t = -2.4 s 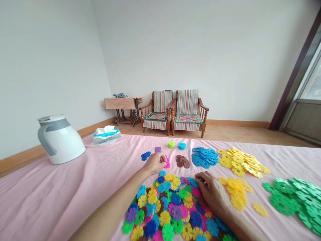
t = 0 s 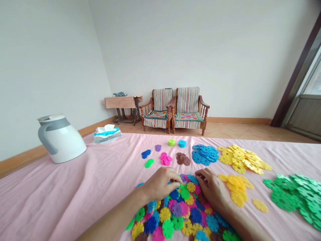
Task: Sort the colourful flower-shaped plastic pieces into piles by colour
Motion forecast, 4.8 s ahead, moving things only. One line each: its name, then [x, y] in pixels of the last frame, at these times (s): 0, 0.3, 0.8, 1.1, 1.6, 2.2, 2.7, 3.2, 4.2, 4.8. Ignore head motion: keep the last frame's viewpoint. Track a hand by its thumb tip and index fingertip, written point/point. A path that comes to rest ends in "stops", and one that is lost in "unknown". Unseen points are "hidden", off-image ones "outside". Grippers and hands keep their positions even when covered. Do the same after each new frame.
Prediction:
green flower-shaped piece: [182, 186] [152, 160] [151, 161] [151, 161] [151, 161] [151, 161] [151, 161] [151, 161] [151, 161] hidden
green flower-shaped piece: hidden hidden hidden hidden [166, 188] [145, 167] [145, 167] [145, 167] [145, 167] hidden
dark blue flower-shaped piece: [161, 177] [161, 177] [161, 177] [161, 177] [161, 177] [161, 177] [161, 177] [160, 177] [144, 158] [144, 157]
left hand: [180, 185]/[186, 188] [153, 158]/[154, 158] [147, 159]/[149, 159] [168, 193]/[170, 190] [169, 198]/[172, 193] [146, 162]/[146, 162] [155, 187]/[158, 179] [160, 187]/[162, 178] [148, 163]/[147, 163] [162, 177]/[163, 178]

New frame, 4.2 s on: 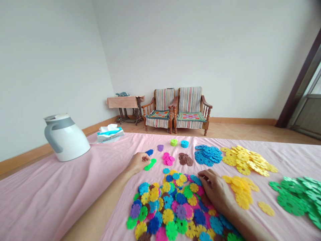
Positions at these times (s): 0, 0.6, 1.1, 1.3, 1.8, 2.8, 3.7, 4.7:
yellow flower-shaped piece: [194, 187] [194, 187] [194, 187] [194, 187] [193, 187] [233, 181] hidden hidden
light blue flower-shaped piece: hidden hidden hidden hidden hidden [219, 189] [216, 181] hidden
left hand: [151, 163]/[150, 162] [165, 177]/[165, 178] [168, 187]/[168, 186] [170, 180]/[171, 179] [157, 170]/[159, 172] [155, 174]/[157, 176] stops
right hand: [202, 177]/[198, 178] [201, 177]/[198, 178] [202, 177]/[198, 178] [202, 178]/[198, 178] [196, 186]/[192, 185] [234, 175]/[235, 182] [217, 181]/[218, 183] [200, 185]/[200, 186]

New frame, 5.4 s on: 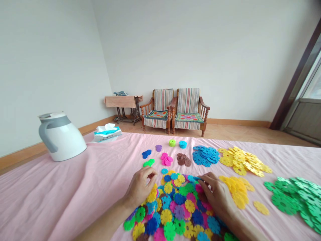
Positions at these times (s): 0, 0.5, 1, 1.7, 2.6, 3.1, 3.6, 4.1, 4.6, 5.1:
light blue flower-shaped piece: hidden hidden [173, 188] [152, 168] hidden hidden hidden hidden hidden hidden
light blue flower-shaped piece: hidden hidden hidden hidden hidden hidden hidden hidden [182, 200] [279, 234]
left hand: [155, 176]/[157, 179] [178, 202]/[179, 199] [170, 190]/[171, 191] [151, 170]/[150, 172] [162, 179]/[163, 180] [161, 177]/[163, 179] [162, 179]/[163, 182] [162, 179]/[163, 180] [182, 202]/[183, 205] [149, 184]/[150, 185]
right hand: [199, 180]/[195, 183] [183, 201]/[180, 204] [190, 192]/[187, 189] [203, 179]/[201, 181] [201, 182]/[197, 185] [200, 182]/[196, 183] [200, 179]/[195, 181] [200, 180]/[196, 180] [183, 200]/[183, 206] [273, 226]/[272, 228]

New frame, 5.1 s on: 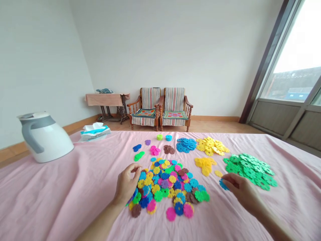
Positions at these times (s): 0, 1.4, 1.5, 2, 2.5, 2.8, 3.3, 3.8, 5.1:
light blue flower-shaped piece: [223, 184] [235, 195] [236, 196] [236, 196] [236, 196] [236, 196] [236, 196] hidden hidden
light blue flower-shaped piece: hidden [214, 180] [227, 182] [230, 186] [233, 191] [233, 191] [233, 191] hidden hidden
left hand: [141, 168]/[142, 169] [139, 167]/[140, 168] [140, 167]/[141, 168] [140, 167]/[141, 168] [142, 168]/[143, 172] [142, 168]/[144, 171] [143, 168]/[144, 171] [146, 170]/[147, 172] [148, 156]/[151, 153]
right hand: [222, 181]/[222, 184] [215, 176]/[216, 179] [226, 176]/[227, 179] [218, 180]/[217, 182] [195, 184]/[196, 182] [196, 185]/[195, 180] [197, 177]/[199, 179] [221, 177]/[220, 177] [184, 163]/[181, 160]

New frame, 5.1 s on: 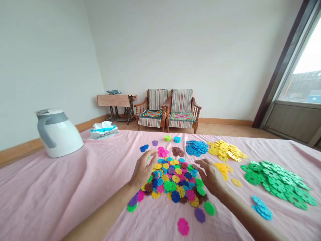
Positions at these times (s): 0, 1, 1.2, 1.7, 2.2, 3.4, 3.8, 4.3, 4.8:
green flower-shaped piece: hidden hidden hidden hidden hidden [202, 182] [202, 184] [202, 190] [199, 190]
left hand: [158, 157]/[160, 153] [154, 162]/[155, 165] stops
right hand: [197, 167]/[192, 164] [181, 148]/[182, 145] [184, 153]/[185, 152] [184, 164]/[182, 167] [182, 152]/[183, 149] [204, 185]/[203, 182] [206, 188]/[202, 186] [208, 196]/[200, 190] [206, 195]/[200, 187]

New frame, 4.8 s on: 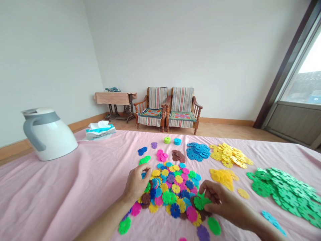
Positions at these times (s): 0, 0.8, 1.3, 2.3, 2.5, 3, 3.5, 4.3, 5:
green flower-shaped piece: [202, 202] [200, 200] [181, 196] [147, 163] stops
left hand: [152, 169]/[154, 172] [157, 172]/[159, 174] [183, 201]/[182, 200] [143, 165]/[146, 161] [146, 169]/[149, 166] [146, 167]/[149, 165] [138, 161]/[140, 160] [142, 163]/[143, 162] [141, 162]/[144, 162]
right hand: [210, 209]/[203, 199] [203, 204]/[204, 203] [186, 201]/[185, 198] [206, 200]/[201, 194] [208, 206]/[204, 201] [213, 199]/[201, 189] [208, 200]/[204, 196] [208, 183]/[204, 181] [241, 192]/[236, 186]

